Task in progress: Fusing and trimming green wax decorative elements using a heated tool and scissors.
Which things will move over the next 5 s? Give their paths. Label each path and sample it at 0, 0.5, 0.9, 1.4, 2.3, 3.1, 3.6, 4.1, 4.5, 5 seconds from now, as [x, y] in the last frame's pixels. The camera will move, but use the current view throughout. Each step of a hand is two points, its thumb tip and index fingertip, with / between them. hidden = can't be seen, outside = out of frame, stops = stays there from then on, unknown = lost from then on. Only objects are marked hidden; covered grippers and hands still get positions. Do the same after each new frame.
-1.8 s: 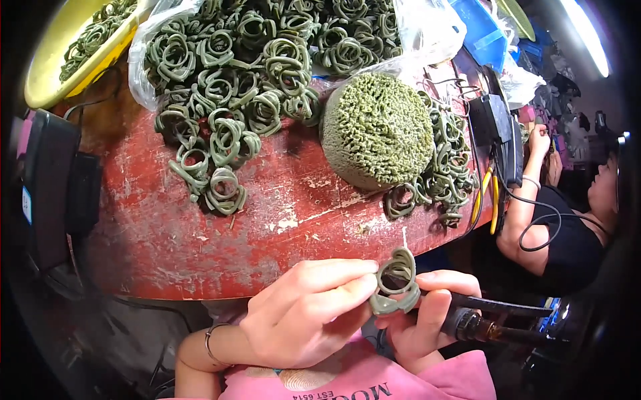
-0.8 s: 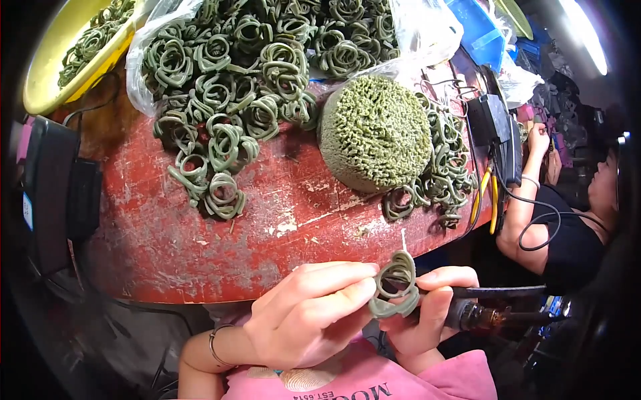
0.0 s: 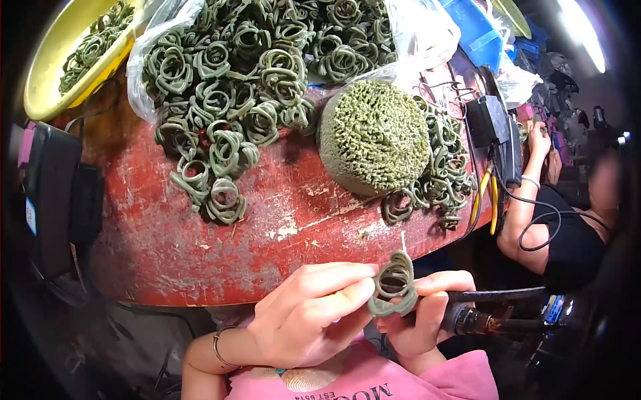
green wax ring cluster: [394, 286] [343, 245] [336, 235] [362, 245] [379, 277] [379, 263] [369, 282] [353, 297] [352, 284] [352, 281]
black soldering iron: [483, 322] [436, 302] [430, 289] [459, 296] [476, 295] [488, 304] [495, 288] [484, 285] [476, 273] [467, 246]
long thin dark blade: [485, 295] [469, 282] [479, 266] [491, 256] [481, 252] [474, 283] [473, 268] [467, 267] [453, 258] [442, 235]
left hand: [373, 298]/[370, 281] [338, 257]/[325, 246] [325, 239]/[321, 229] [338, 250]/[328, 242] [354, 295]/[328, 273] [353, 285]/[355, 255] [358, 289]/[364, 263] [354, 288]/[335, 272] [365, 281]/[339, 246] [364, 278]/[342, 248]
right hand: [432, 299]/[419, 280] [402, 280]/[401, 262] [408, 262]/[399, 255] [409, 274]/[410, 247] [421, 279]/[403, 285] [464, 285]/[446, 259] [449, 281]/[423, 268] [438, 282]/[409, 273] [434, 272]/[411, 258] [427, 249]/[406, 249]

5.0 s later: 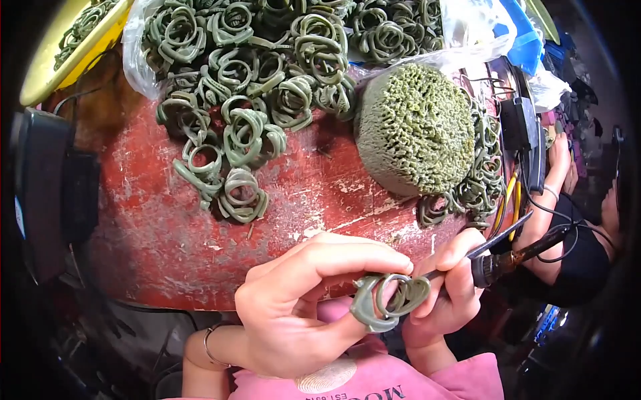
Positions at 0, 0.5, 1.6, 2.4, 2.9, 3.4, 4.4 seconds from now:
green wax ring cluster: [389, 300] [392, 293] [387, 291] [386, 286] [394, 288] [396, 280] [406, 290]
black soldering iron: [505, 263] [502, 269] [503, 274] [498, 270] [501, 262] [505, 265] [506, 310]
long thin dark blade: [481, 249] [481, 251] [482, 259] [478, 251] [481, 247] [481, 252] [496, 291]
left hand: [400, 295]/[379, 262] [394, 289]/[376, 246] [400, 289]/[387, 260] [395, 284]/[383, 255] [401, 287]/[400, 255] [378, 286]/[404, 251] [380, 302]/[379, 282]
right hand: [466, 265]/[440, 260] [466, 267]/[438, 262] [469, 279]/[434, 267] [461, 272]/[425, 267] [470, 265]/[443, 254] [467, 262]/[441, 253] [473, 305]/[448, 274]

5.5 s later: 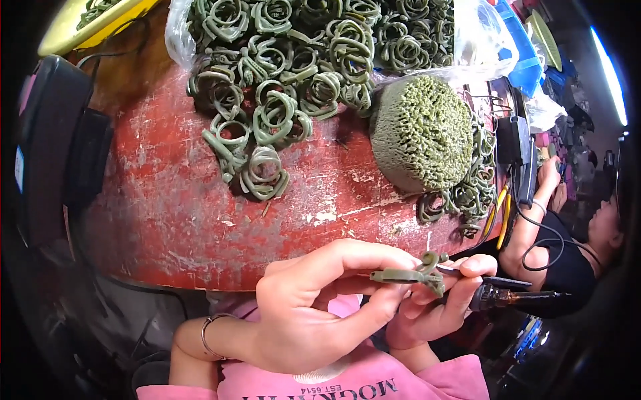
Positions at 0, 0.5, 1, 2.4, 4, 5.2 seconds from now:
black soldering iron: [503, 297] [497, 296] [499, 295] [503, 311] [509, 321] [506, 323]
long thin dark blade: [489, 279] [485, 277] [486, 277] [495, 290] [497, 297] [500, 300]
left hand: [389, 289]/[395, 262] [387, 286]/[390, 257] [393, 284]/[389, 258] [398, 288]/[408, 261] [394, 290]/[403, 256] [404, 294]/[402, 258]
right hand: [484, 292]/[462, 263] [469, 290]/[449, 264] [474, 286]/[450, 264] [480, 300]/[460, 272] [489, 301]/[475, 273] [483, 315]/[466, 283]

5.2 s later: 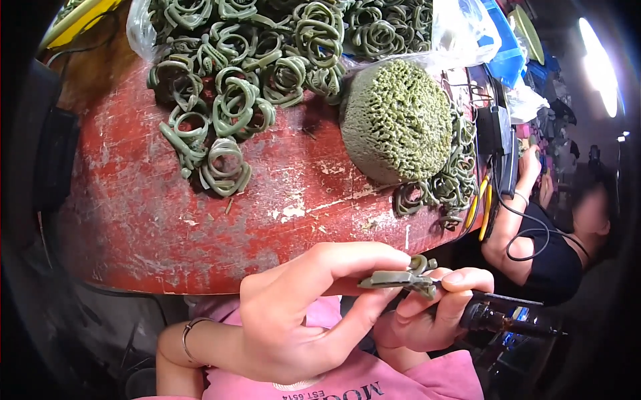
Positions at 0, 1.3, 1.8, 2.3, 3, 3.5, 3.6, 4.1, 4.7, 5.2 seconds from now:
green wax ring cluster: [405, 279] [414, 295] [414, 295] [411, 294] [406, 285] [397, 286] [396, 290] [397, 270] [392, 272] [390, 270]
black soldering iron: [497, 320] [506, 276] [509, 302] [507, 316] [516, 274] [503, 307] [502, 307] [495, 282] [474, 279] [476, 284]
long thin dark blade: [489, 296] [493, 257] [500, 275] [504, 284] [503, 255] [490, 285] [488, 286] [489, 251] [488, 229] [491, 232]
left hand: [383, 294]/[378, 256] [393, 297]/[395, 263] [390, 298]/[395, 262] [385, 300]/[393, 264] [380, 295]/[395, 275] [360, 309]/[392, 278] [356, 301]/[390, 288] [368, 286]/[372, 261] [374, 283]/[385, 254] [369, 278]/[378, 255]
right hand: [471, 314]/[451, 279] [487, 272]/[454, 269] [490, 294]/[453, 278] [481, 294]/[455, 278] [505, 251]/[475, 242] [480, 289]/[446, 270] [478, 289]/[442, 270] [448, 258]/[432, 255] [411, 267]/[405, 251] [417, 272]/[410, 258]

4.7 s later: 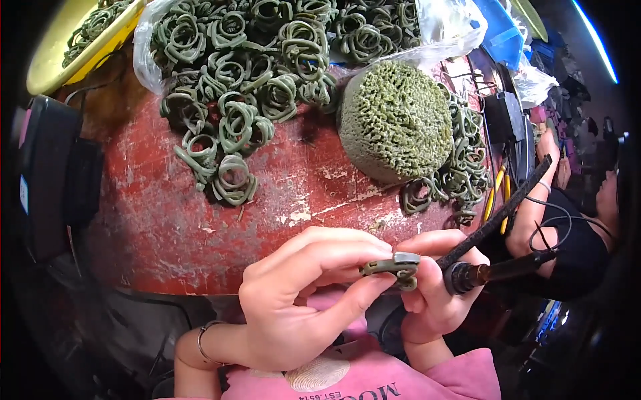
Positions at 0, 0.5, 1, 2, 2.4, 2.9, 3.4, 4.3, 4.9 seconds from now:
green wax ring cluster: [395, 269] [393, 267] [395, 269] [379, 303] [379, 310] [378, 296] stops
black soldering iron: [483, 273] [484, 278] [489, 278] [510, 309] [508, 309] [501, 309] [492, 317] [485, 324] [488, 321]
long thin dark blade: [495, 220] [497, 223] [498, 227] [493, 282] [490, 288] [488, 284] [483, 291] [473, 300] [474, 297]
left hand: [376, 280]/[382, 250] [372, 275]/[377, 252] [374, 280]/[375, 252] [355, 292]/[366, 266] [383, 307]/[366, 277] [390, 289]/[367, 250] [367, 291]/[373, 254] [387, 289]/[362, 254] [385, 286]/[363, 248]
right hand: [416, 264]/[410, 248] [421, 268]/[416, 255] [425, 268]/[421, 251] [467, 302]/[447, 284] [465, 310]/[447, 288] [447, 305]/[428, 291] [448, 308]/[434, 283] [446, 317]/[441, 295] [450, 313]/[441, 290]

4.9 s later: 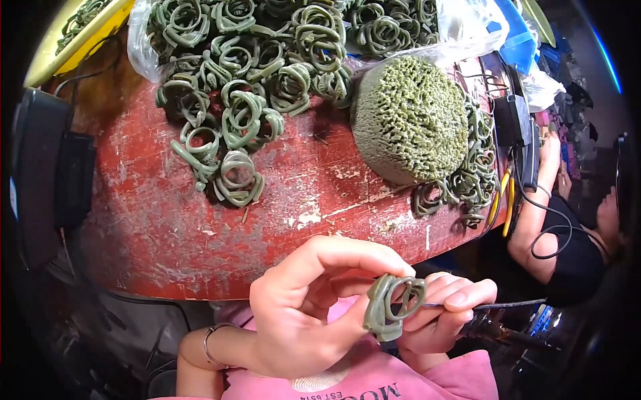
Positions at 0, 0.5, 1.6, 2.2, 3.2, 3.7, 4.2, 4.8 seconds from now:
green wax ring cluster: [393, 306] [393, 302] [397, 299] [376, 279] [351, 248] hidden hidden hidden
black soldering iron: [497, 330] [489, 329] [480, 339] [449, 278] [404, 228] [429, 237] hidden hidden
long thin dark blade: [485, 306] [480, 303] [480, 315] [485, 259] [449, 201] [456, 202] hidden hidden
left hand: [400, 296]/[380, 258] [380, 297]/[384, 258] [399, 301]/[381, 262] [395, 271]/[380, 252] [347, 251]/[354, 255] [344, 228]/[360, 226] [405, 215]/[409, 200] [390, 266]/[400, 257]
right hand: [461, 322]/[452, 298] [452, 312]/[448, 282] [431, 313]/[430, 297] [410, 255]/[400, 241] [381, 232]/[363, 224] [394, 247]/[392, 252] [526, 90]/[513, 87] [249, 47]/[242, 55]

